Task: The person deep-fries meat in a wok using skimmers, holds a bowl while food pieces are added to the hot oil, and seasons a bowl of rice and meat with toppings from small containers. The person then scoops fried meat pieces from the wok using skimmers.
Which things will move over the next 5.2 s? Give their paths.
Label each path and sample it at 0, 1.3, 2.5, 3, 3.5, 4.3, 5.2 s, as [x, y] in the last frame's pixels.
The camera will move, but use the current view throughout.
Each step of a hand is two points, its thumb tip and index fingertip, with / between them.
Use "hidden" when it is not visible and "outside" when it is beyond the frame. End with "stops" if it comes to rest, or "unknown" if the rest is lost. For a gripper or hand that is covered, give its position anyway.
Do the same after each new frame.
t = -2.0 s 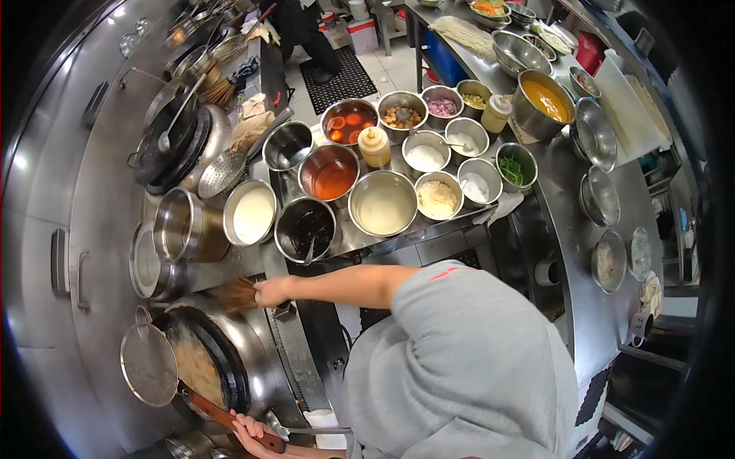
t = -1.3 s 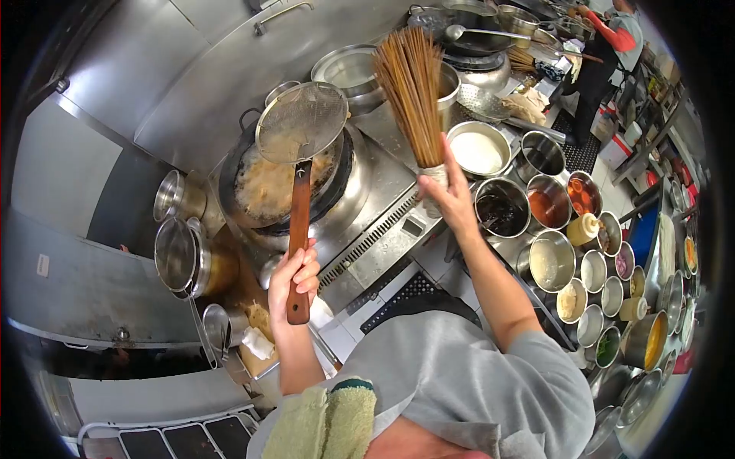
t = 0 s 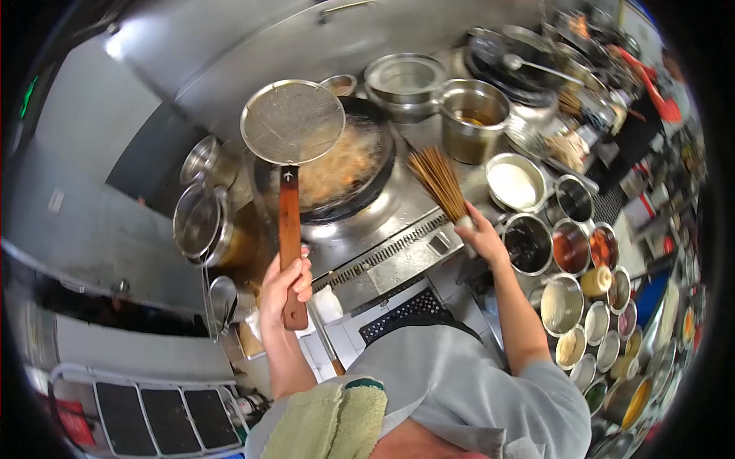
wooden-handled mesh skimmer: [291, 158] [263, 181] [281, 145] [313, 158] [299, 173] [308, 175] [275, 165]
long steel ladle: [318, 327] [318, 327] [318, 327] [318, 327] [318, 327] [331, 338] [432, 258]
left hand: [296, 259]/[303, 249] [264, 255]/[262, 249] [279, 220]/[271, 212] [298, 238]/[292, 227] [267, 245]/[265, 233] [279, 248]/[275, 229] [246, 220]/[251, 194]
right hand: [458, 230]/[466, 199] [485, 259]/[491, 238] [509, 326]/[517, 308] [494, 370]/[503, 356] [463, 363]/[467, 346] [330, 365]/[341, 362] [469, 358]/[483, 315]

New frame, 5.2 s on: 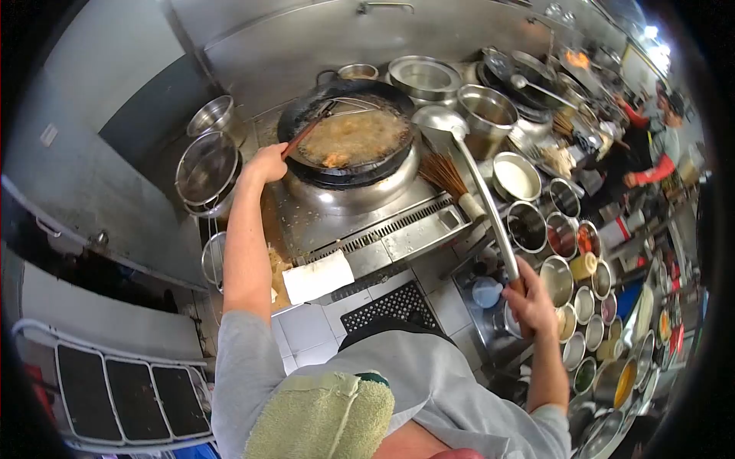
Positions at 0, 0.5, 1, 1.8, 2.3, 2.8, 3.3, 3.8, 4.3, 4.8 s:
wooden-handled mesh skimmer: [320, 116] [306, 119] [288, 115] [313, 125] [317, 117] [298, 110] [292, 120] [321, 116] [340, 118] [327, 119]
long steel ladle: [485, 195] [411, 167] [424, 133] [395, 136] [452, 144] [466, 167] [429, 158] [436, 135] stops
left hand: [278, 163]/[287, 141] [282, 178]/[282, 165] [286, 187]/[279, 172] [318, 197]/[314, 190] [289, 210]/[284, 196] [275, 176]/[271, 160] [273, 190]/[269, 177] [308, 183]/[304, 171] [316, 199]/[311, 172] [283, 192]/[284, 171]
right hand: [506, 297]/[513, 260] [458, 205]/[442, 188] [446, 165]/[440, 155] [416, 157]/[412, 156] [497, 189]/[484, 163] [534, 219]/[516, 187] [467, 200]/[457, 178] [463, 176]/[456, 160] [460, 171]/[453, 156] [464, 178]/[457, 163]

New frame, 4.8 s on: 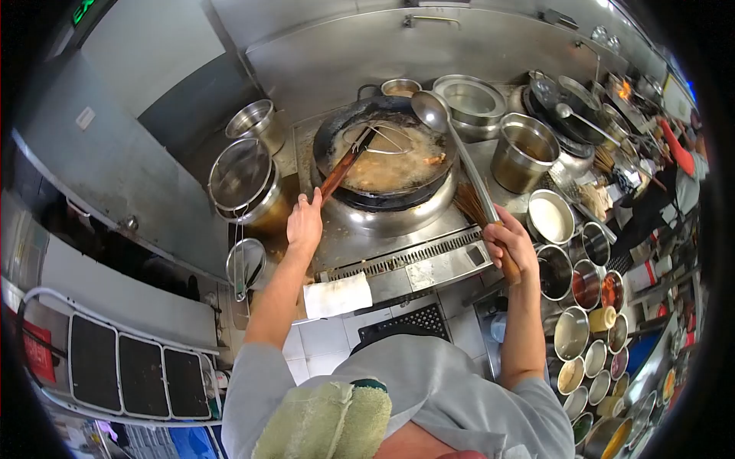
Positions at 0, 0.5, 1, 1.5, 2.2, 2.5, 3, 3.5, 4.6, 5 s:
wooden-handled mesh skimmer: [362, 142] [379, 145] [368, 153] [381, 149] [352, 139] [353, 134] [369, 137] [383, 153] [377, 160] [377, 160]
long steel ladle: [470, 168] [478, 178] [489, 181] [503, 199] [482, 195] [449, 200] [504, 195] [503, 192] [432, 230] [306, 284]
left hand: [311, 212]/[314, 190] [345, 223]/[346, 200] [321, 232]/[324, 206] [341, 229]/[341, 203] [318, 195]/[320, 174] [318, 189]/[320, 172] [337, 204]/[334, 182] [354, 239]/[353, 208] [250, 266]/[233, 250] [232, 265]/[236, 261]
right hand: [491, 227]/[488, 206] [494, 232]/[492, 212] [508, 247]/[503, 223] [522, 264]/[518, 236] [520, 248]/[509, 218] [496, 239]/[480, 213] [533, 245]/[527, 214] [545, 258]/[536, 223] [473, 320]/[475, 276] [330, 345]/[318, 319]

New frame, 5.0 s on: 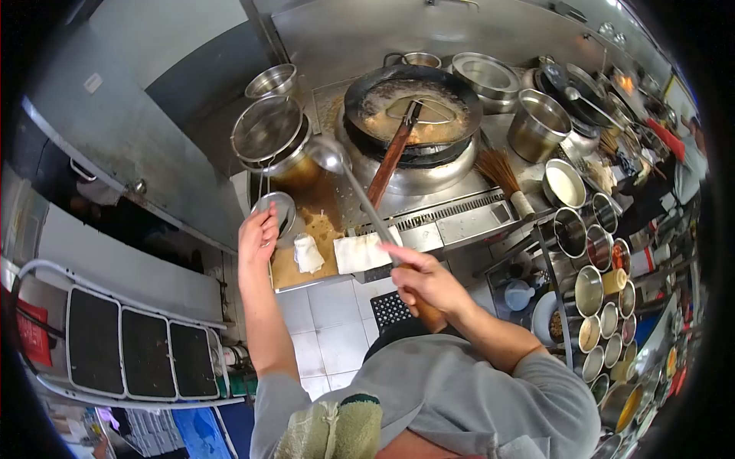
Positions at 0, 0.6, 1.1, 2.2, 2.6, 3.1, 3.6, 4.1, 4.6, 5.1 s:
wooden-handled mesh skimmer: [410, 117] [410, 117] [410, 117] [410, 117] [410, 117] [398, 111] [362, 109] [350, 99] [380, 102] [359, 94]
long steel ladle: [370, 212] [364, 248] [372, 241] stops
wire-handled fine mesh strainer: [266, 138] [326, 79] [386, 71] [323, 63] [400, 80] [460, 84] [433, 100] [461, 67] [448, 77] [452, 74]
left hand: [268, 209]/[272, 206] [306, 171]/[307, 175] [372, 115]/[373, 118] [332, 104]/[327, 105] [449, 153]/[454, 153] [377, 170]/[373, 147] [340, 153]/[341, 148] [350, 144]/[348, 140] [388, 158]/[385, 151] [347, 161]/[338, 142]
right hand: [395, 277]/[380, 251] [367, 311]/[356, 302] [494, 251]/[485, 243] [493, 200]/[485, 192] [444, 142]/[434, 152] [568, 167]/[562, 161] [534, 151]/[532, 147] [530, 124]/[525, 115] [496, 123]/[491, 120] [535, 130]/[525, 119]

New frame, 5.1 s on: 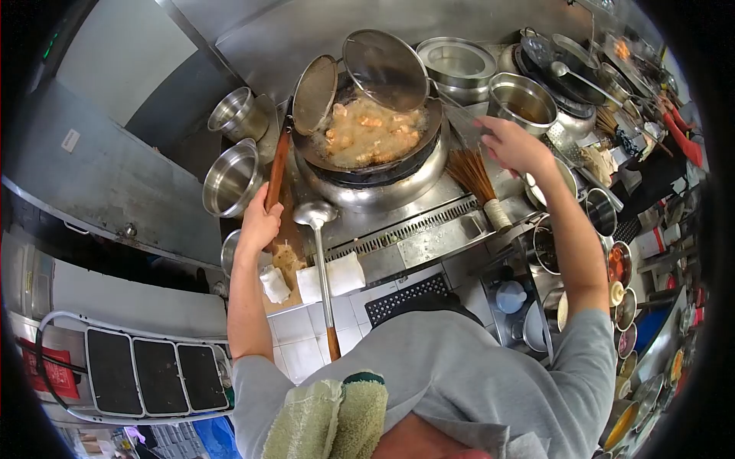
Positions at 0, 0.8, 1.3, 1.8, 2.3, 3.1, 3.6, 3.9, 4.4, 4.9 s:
wooden-handled mesh skimmer: [294, 123] [312, 108] [323, 122] [299, 119] [308, 114] [360, 113] [345, 125] [351, 128] [351, 128] [351, 136]
wire-handled fine mesh strainer: [395, 77] [416, 89] [408, 75] [374, 116] [372, 103] [438, 56] [416, 71] [432, 74] [431, 88] [472, 72]
left hand: [279, 208]/[272, 187] [288, 186]/[284, 164] [311, 212]/[305, 185] [289, 187]/[284, 169] [288, 186]/[286, 166] [317, 193]/[324, 164] [314, 213]/[316, 181] [328, 219]/[326, 186] [330, 232]/[313, 201] [294, 331]/[272, 319]
right hand: [488, 142]/[477, 128] [529, 170]/[516, 144] [483, 151]/[479, 133] [499, 177]/[484, 154] [507, 175]/[487, 152] [502, 150]/[496, 134] [482, 155]/[479, 137] [507, 181]/[507, 162] [511, 192]/[511, 172] [532, 170]/[526, 156]

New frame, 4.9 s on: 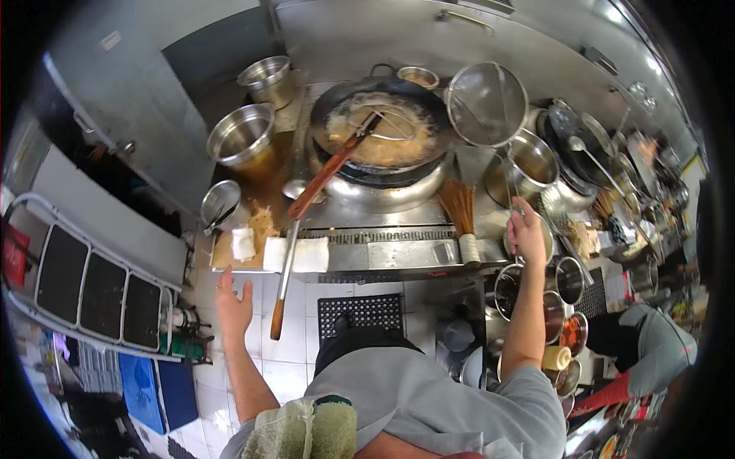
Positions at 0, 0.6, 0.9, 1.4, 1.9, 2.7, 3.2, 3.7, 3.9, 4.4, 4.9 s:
wire-handled fine mesh strainer: [490, 114] [264, 105] [235, 127] stops
metal tongs with black grips: [220, 217] [220, 217] [222, 216] [210, 226] [400, 356] outside [466, 453] [425, 215] [421, 189] [467, 134] [453, 116]
steel bowl of battered raw meat: hidden hidden hidden hidden outside outside [440, 395] [385, 231] [387, 211] [414, 161] [401, 161]
left hand: [247, 286]/[231, 267] [230, 283]/[226, 270] [215, 227]/[209, 226] [208, 242]/[206, 248] [355, 394]/[363, 383] outside [414, 374]/[421, 372] [356, 254]/[363, 245] [362, 237]/[367, 230] [395, 194]/[396, 184] [382, 191]/[383, 181]
right hand: [514, 214]/[513, 200] [271, 171]/[268, 166] [224, 190]/[225, 196] [329, 290]/[336, 276] [369, 403]/[389, 388] outside outside [453, 236]/[461, 224] [451, 196]/[455, 186] [503, 135]/[499, 124] [490, 111]/[490, 105]

